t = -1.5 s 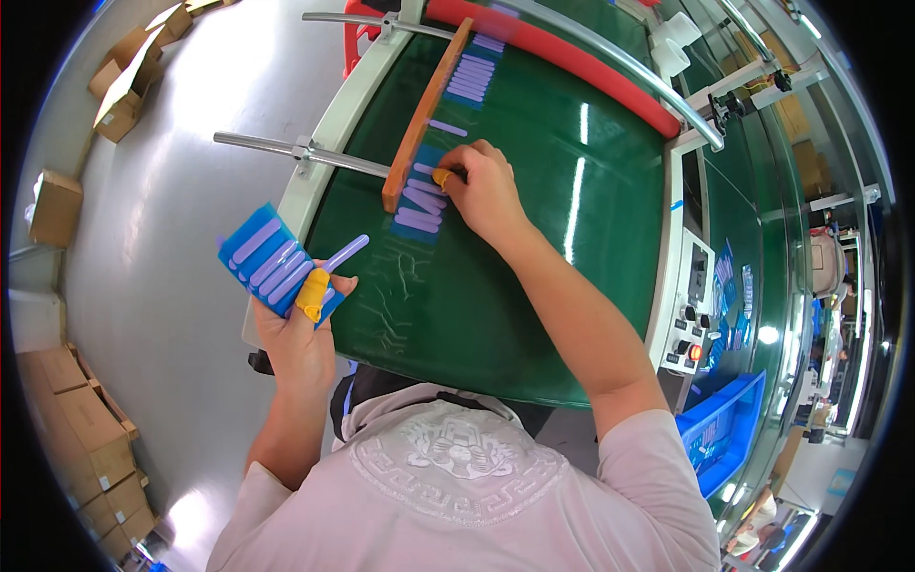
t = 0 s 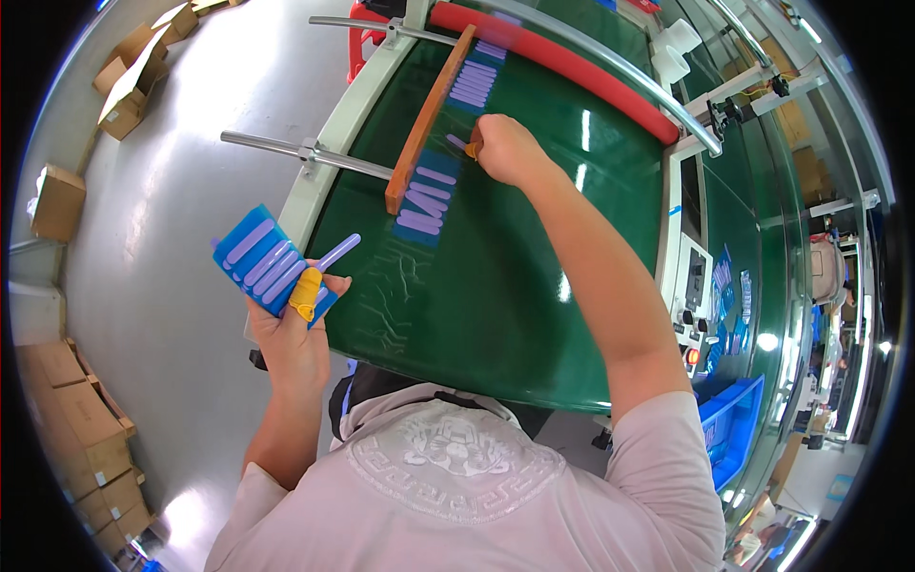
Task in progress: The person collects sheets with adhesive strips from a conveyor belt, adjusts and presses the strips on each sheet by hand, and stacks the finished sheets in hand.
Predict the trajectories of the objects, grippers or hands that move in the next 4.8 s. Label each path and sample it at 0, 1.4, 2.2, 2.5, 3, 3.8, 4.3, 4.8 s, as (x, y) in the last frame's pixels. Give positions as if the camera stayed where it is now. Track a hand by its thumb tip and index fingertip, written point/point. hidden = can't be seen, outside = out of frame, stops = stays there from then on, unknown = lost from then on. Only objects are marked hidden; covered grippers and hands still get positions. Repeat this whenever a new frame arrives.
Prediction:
stack of blue sheets with purple strips: (272, 265) (269, 272) (284, 266) (349, 250) (314, 252) (299, 266) (295, 268) (288, 268)
purple adhesive strip: (460, 144) (439, 164) stops
purple adhesive strip: (337, 253) (334, 259) (355, 261) (415, 267) (435, 177) (432, 178) stops
left hand: (307, 279)/(295, 263) (306, 285)/(291, 270) (322, 284)/(313, 267) (385, 276)/(367, 250) (354, 268)/(345, 255) (338, 282)/(327, 268) (332, 283)/(320, 269) (324, 283)/(314, 269)
right hand: (483, 150)/(479, 143) (463, 160)/(449, 160) (450, 162)/(450, 157) (459, 265)/(446, 259) (455, 183)/(457, 180) (450, 190)/(450, 182) (454, 182)/(451, 175) (441, 179)/(439, 171)

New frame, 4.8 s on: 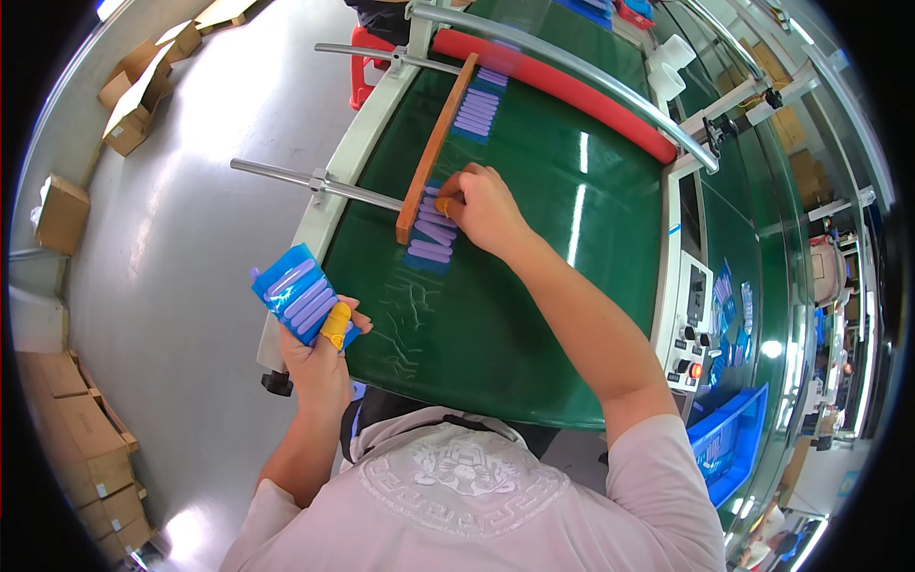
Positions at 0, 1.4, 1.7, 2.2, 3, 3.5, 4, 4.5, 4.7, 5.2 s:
stack of blue sheets with purple strips: (302, 296) (306, 295) (310, 294) (314, 294) (314, 293) (353, 286) (340, 276) (359, 278) (341, 276) (323, 290)
purple adhesive strip: (433, 209) (432, 215) (434, 216) (436, 218) (430, 240) (425, 313) (415, 300) (420, 315) (428, 304) (437, 214)
purple adhesive strip: hidden hidden hidden hidden (431, 240) (422, 313) (412, 300) (414, 312) (410, 299) (401, 309)
left hand: (337, 311)/(327, 297) (343, 309)/(337, 298) (346, 310)/(337, 294) (351, 311)/(341, 295) (354, 309)/(348, 295) (396, 309)/(379, 289) (385, 295)/(364, 280) (393, 295)/(377, 277) (386, 294)/(367, 276) (368, 305)/(350, 293)
right hand: (448, 208)/(446, 199) (459, 233)/(451, 225) (455, 231)/(454, 224) (462, 228)/(461, 217) (457, 255)/(453, 252) (463, 320)/(448, 317) (461, 304)/(440, 295) (446, 324)/(424, 312) (451, 308)/(437, 297) (458, 223)/(445, 214)

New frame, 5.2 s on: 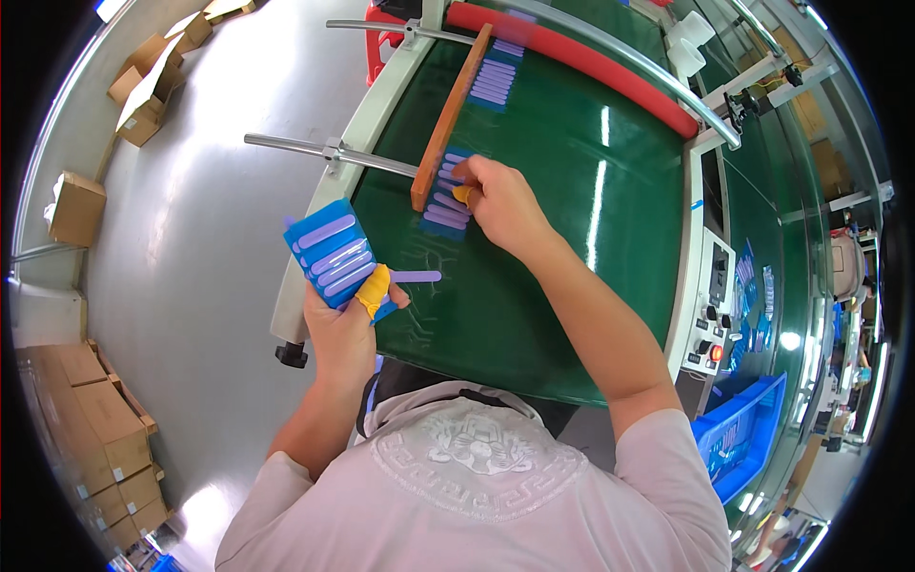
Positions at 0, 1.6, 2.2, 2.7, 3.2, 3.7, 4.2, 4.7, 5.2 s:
stack of blue sheets with purple strips: (335, 257) (332, 260) (333, 259) (369, 242) (329, 253) (327, 255) (362, 260) (438, 278) (420, 274)
purple adhesive strip: (415, 276) (407, 277) (408, 277) (431, 267) (446, 193) (446, 192) (458, 189) stops
partly filled blue strip sheet: hidden hidden hidden hidden hidden hidden (365, 263) (441, 278) (457, 278)
left hand: (380, 272)/(362, 260) (374, 273)/(359, 265) (374, 274)/(359, 263) (410, 263)/(393, 248) (370, 263)/(359, 256) (365, 268)/(356, 258) (400, 283)/(386, 263) (420, 274)/(458, 264) (435, 283)/(434, 248)
right hand: (474, 191)/(461, 182) (469, 192)/(462, 183) (473, 186)/(463, 179) (476, 267)/(454, 261) (470, 195)/(466, 189) (469, 195)/(464, 187) (480, 216)/(476, 210) (469, 269)/(471, 278) (480, 269)/(475, 266)

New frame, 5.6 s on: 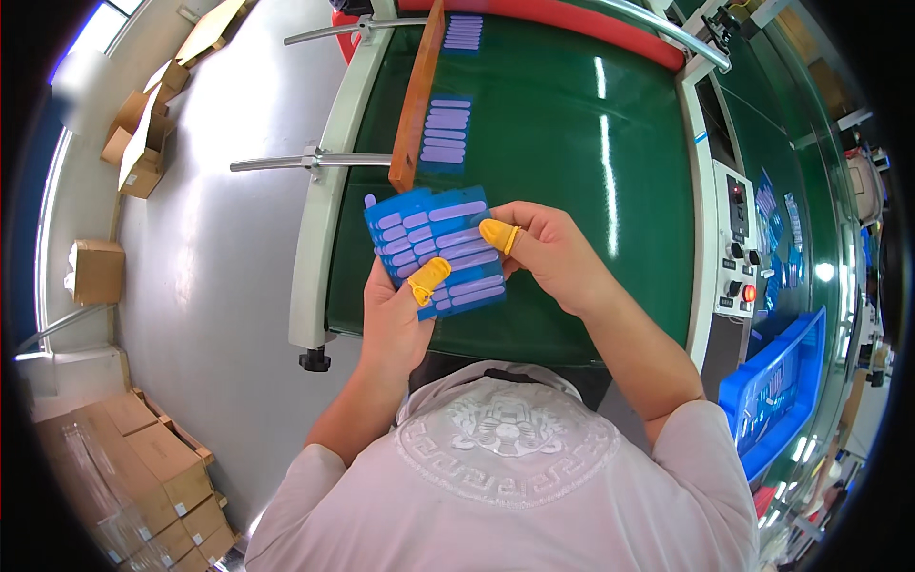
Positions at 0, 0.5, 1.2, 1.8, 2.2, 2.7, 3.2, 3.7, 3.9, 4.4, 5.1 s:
stack of blue sheets with purple strips: (412, 252) (421, 240) (444, 237) (428, 252) (464, 244) (437, 239) (363, 257) (374, 259) (386, 250) (391, 239) (378, 260)
partly filled blue strip sheet: (466, 249) (538, 224) (789, 236) (754, 207) stops
blue sheet with purple strips: (432, 257) (516, 253) (575, 290) (580, 295) (592, 285) (539, 265) (458, 98) (453, 85) (454, 11) stops
blue sheet with purple strips: hidden hidden hidden hidden hidden hidden hidden (361, 255) (370, 245) (427, 228) (439, 131)
left hand: (435, 265)/(423, 231) (445, 264)/(428, 223) (461, 269)/(447, 229) (467, 282)/(447, 232) (506, 281)/(489, 233) (486, 268)/(466, 231) (389, 263)/(379, 247) (366, 263)/(382, 242) (390, 252)/(401, 226) (412, 244)/(410, 219) (373, 263)/(386, 235)
right hand: (486, 234)/(478, 232) (568, 223)/(556, 215) (784, 234)/(780, 230) (759, 209)/(758, 211) (656, 231)/(642, 203) (526, 248)/(520, 243) (474, 92)/(475, 96) (480, 95)/(487, 97) (470, 168)/(468, 167) (469, 216)/(462, 217) (460, 123)/(463, 125)

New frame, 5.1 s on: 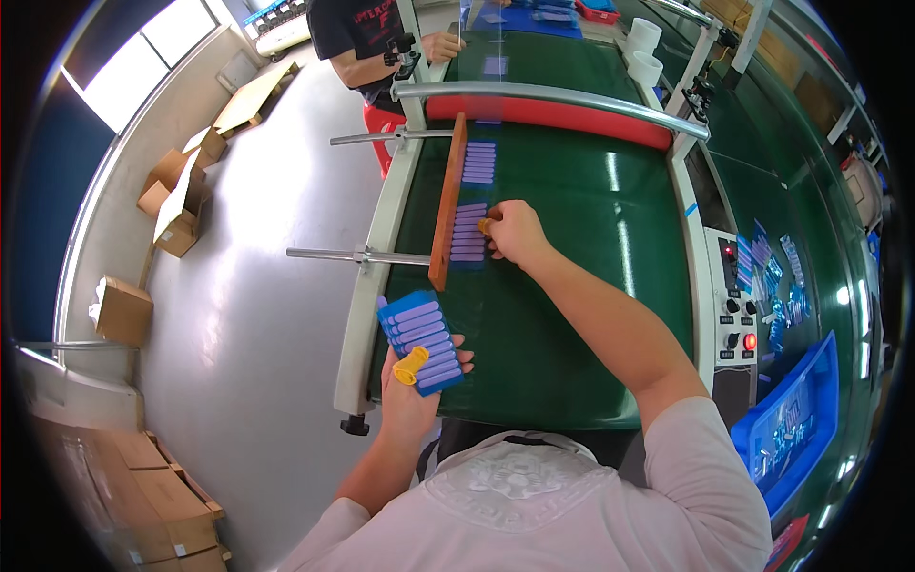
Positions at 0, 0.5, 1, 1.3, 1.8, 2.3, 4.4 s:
stack of blue sheets with purple strips: (420, 340) (445, 326) (414, 344) (416, 343) (418, 345) (423, 343) (468, 348)
blue sheet with purple strips: (469, 235) (481, 179) stops
blue sheet with purple strips: (423, 340) (463, 323) (483, 278) (473, 260) stops
blue sheet with purple strips: hidden hidden hidden hidden hidden (426, 343) (472, 347)
left hand: (417, 342)/(427, 321) (461, 339)/(451, 310) (431, 346)/(426, 330) (434, 347)/(428, 331) (433, 348)/(429, 333) (413, 343)/(428, 326) (460, 347)/(477, 328)
right hand: (485, 225)/(487, 226) (497, 315)/(490, 314) (495, 270)/(491, 268) (485, 256)/(488, 248) (483, 252)/(493, 233) (489, 247)/(502, 229) unknown

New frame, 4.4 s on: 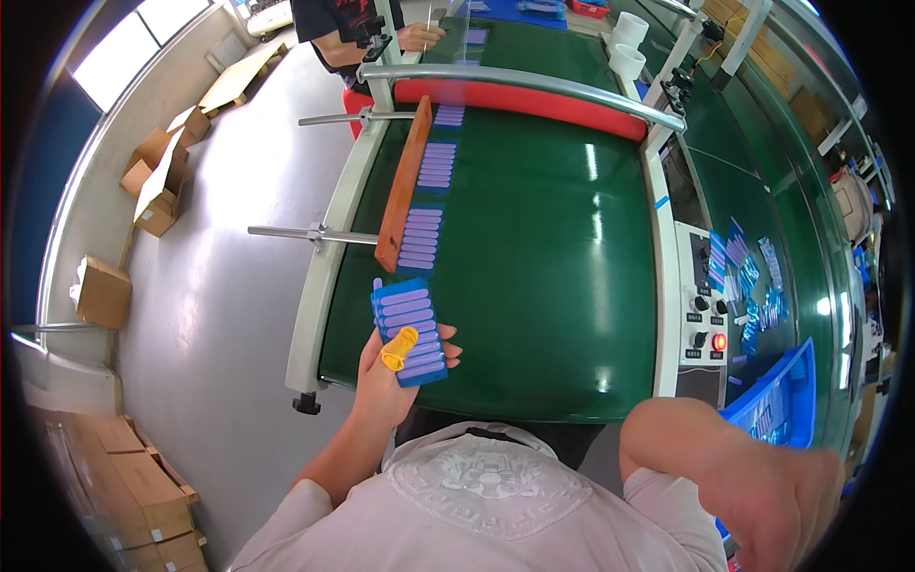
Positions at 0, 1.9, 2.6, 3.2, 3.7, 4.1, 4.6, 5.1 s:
stack of blue sheets with purple strips: (409, 332) (374, 326) (363, 326) (308, 345) (255, 358) (259, 351) (287, 335) (378, 316)
blue sheet with purple strips: (413, 332) (440, 321) (420, 331) (364, 346) (306, 356) (309, 348) (336, 338) (428, 332)
small thin metal tool: hidden hidden hidden hidden (307, 120) (312, 121) (516, 180) (723, 317)
left hand: (400, 330)/(420, 312) (399, 335)/(387, 318) (398, 338)/(376, 314) (341, 355)/(317, 333) (290, 367)/(278, 351) (295, 359)/(281, 344) (321, 347)/(310, 327) (399, 336)/(389, 299)

